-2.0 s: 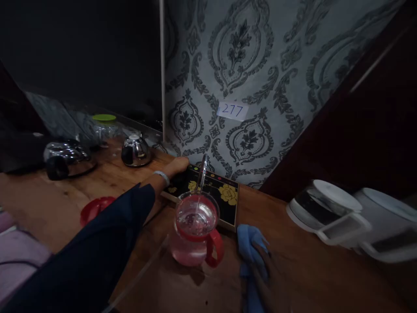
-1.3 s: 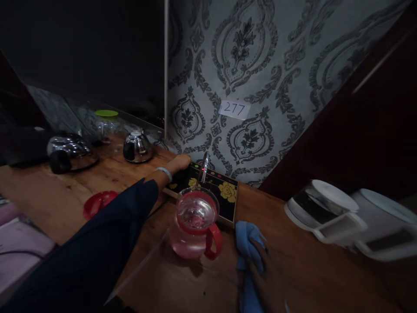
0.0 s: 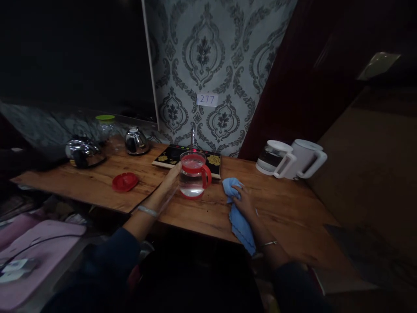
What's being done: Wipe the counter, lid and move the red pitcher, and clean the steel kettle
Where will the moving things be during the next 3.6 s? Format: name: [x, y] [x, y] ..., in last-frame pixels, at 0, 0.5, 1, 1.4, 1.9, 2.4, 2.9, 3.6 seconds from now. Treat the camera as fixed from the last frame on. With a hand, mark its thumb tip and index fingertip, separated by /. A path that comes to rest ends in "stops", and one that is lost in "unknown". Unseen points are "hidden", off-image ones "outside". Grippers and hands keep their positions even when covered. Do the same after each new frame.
blue cloth: [238, 213] [239, 219] [238, 218] [239, 224] [240, 215] [236, 213] stops
right hand: [234, 196]/[231, 187] [234, 201]/[231, 192] [232, 199]/[232, 191] [233, 207]/[229, 197] [236, 203]/[232, 191] [240, 203]/[234, 197] unknown

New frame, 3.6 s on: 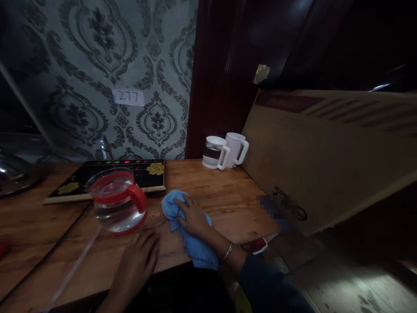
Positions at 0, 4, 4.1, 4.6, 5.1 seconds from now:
blue cloth: [189, 226] [238, 188] [234, 190] [194, 201] [180, 239]
left hand: [156, 246]/[161, 237] [155, 250]/[158, 239] [155, 249]/[159, 239] [156, 246]/[160, 239] [145, 252]/[153, 242]
right hand: [177, 219]/[174, 201] [235, 182]/[234, 175] [230, 184]/[228, 176] [188, 195]/[183, 185] [175, 237]/[157, 226]

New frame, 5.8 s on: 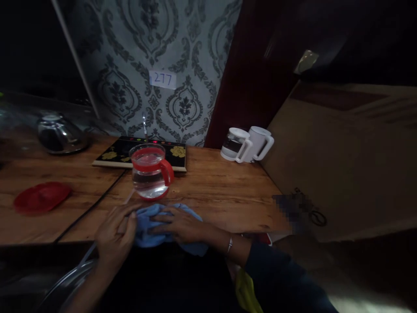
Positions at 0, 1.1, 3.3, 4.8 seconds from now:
blue cloth: [166, 227] [199, 204] [257, 181] [211, 205]
left hand: [135, 213]/[142, 206] [163, 212]/[168, 204] [163, 215]/[168, 209] [92, 201]/[95, 192]
right hand: [169, 232]/[150, 233] [193, 204]/[179, 191] [254, 179]/[255, 170] [183, 197]/[181, 185]

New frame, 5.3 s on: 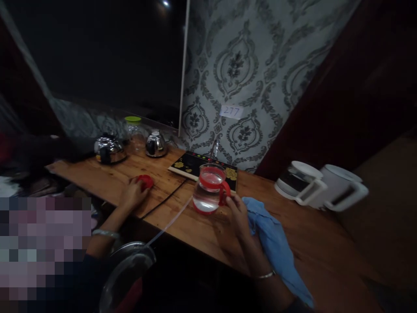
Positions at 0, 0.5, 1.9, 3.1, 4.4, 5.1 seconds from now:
glass pitcher with red handle: [210, 190] [211, 190] [228, 209] [222, 210] [226, 209] [226, 210]
red plastic lid: [145, 182] [146, 180] [235, 188] [226, 188] [232, 188] [232, 189]
left hand: [148, 188]/[146, 186] [145, 184]/[144, 187] [224, 180]/[227, 181] [207, 183]/[207, 183] [226, 184]/[222, 175] [218, 179]/[228, 183]
right hand: [227, 197]/[223, 196] [226, 195]/[224, 203] [240, 190]/[234, 182] [229, 189]/[233, 190] [252, 208]/[246, 192] [244, 218]/[240, 228]

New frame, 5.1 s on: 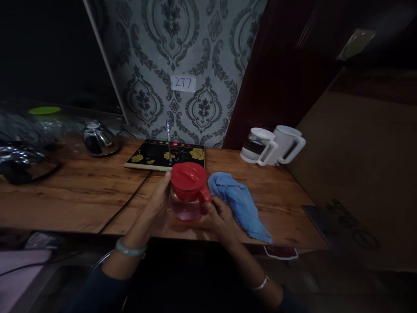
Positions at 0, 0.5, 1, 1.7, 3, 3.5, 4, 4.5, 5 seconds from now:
blue cloth: [239, 202] [239, 202] [229, 194] [261, 205] [145, 204] [111, 190] [82, 178] [149, 174] [149, 174]
left hand: [171, 170]/[187, 170] [167, 174]/[187, 175] [167, 187]/[172, 172] [181, 228]/[180, 198] [147, 197]/[153, 194] unknown
right hand: [206, 201]/[205, 211] [208, 202]/[204, 210] [226, 196]/[230, 179] [262, 212]/[262, 198] [209, 203]/[204, 205] [209, 203]/[204, 208] [209, 201]/[205, 207] [207, 197]/[204, 207] [205, 193]/[207, 202]

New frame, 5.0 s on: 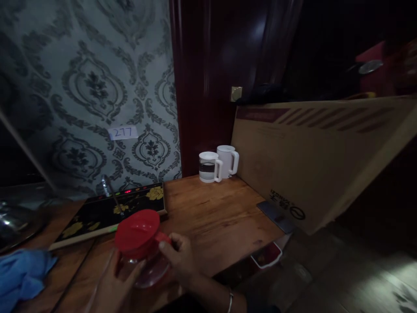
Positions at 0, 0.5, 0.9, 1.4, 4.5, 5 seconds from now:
glass pitcher with red handle: [147, 255] [170, 243] [186, 230] [188, 231] [194, 222] [194, 222]
red plastic lid: [137, 230] [164, 219] [182, 206] [185, 207] [189, 199] [190, 199]
left hand: [142, 257]/[132, 242] [166, 244]/[154, 228] [186, 230]/[172, 211] [188, 250]/[171, 224] [191, 219]/[183, 204] [192, 223]/[181, 204]
right hand: [159, 243]/[167, 252] [183, 231]/[191, 243] [199, 222]/[203, 233] [201, 250]/[202, 226] [196, 242]/[203, 218] [197, 241]/[203, 218]

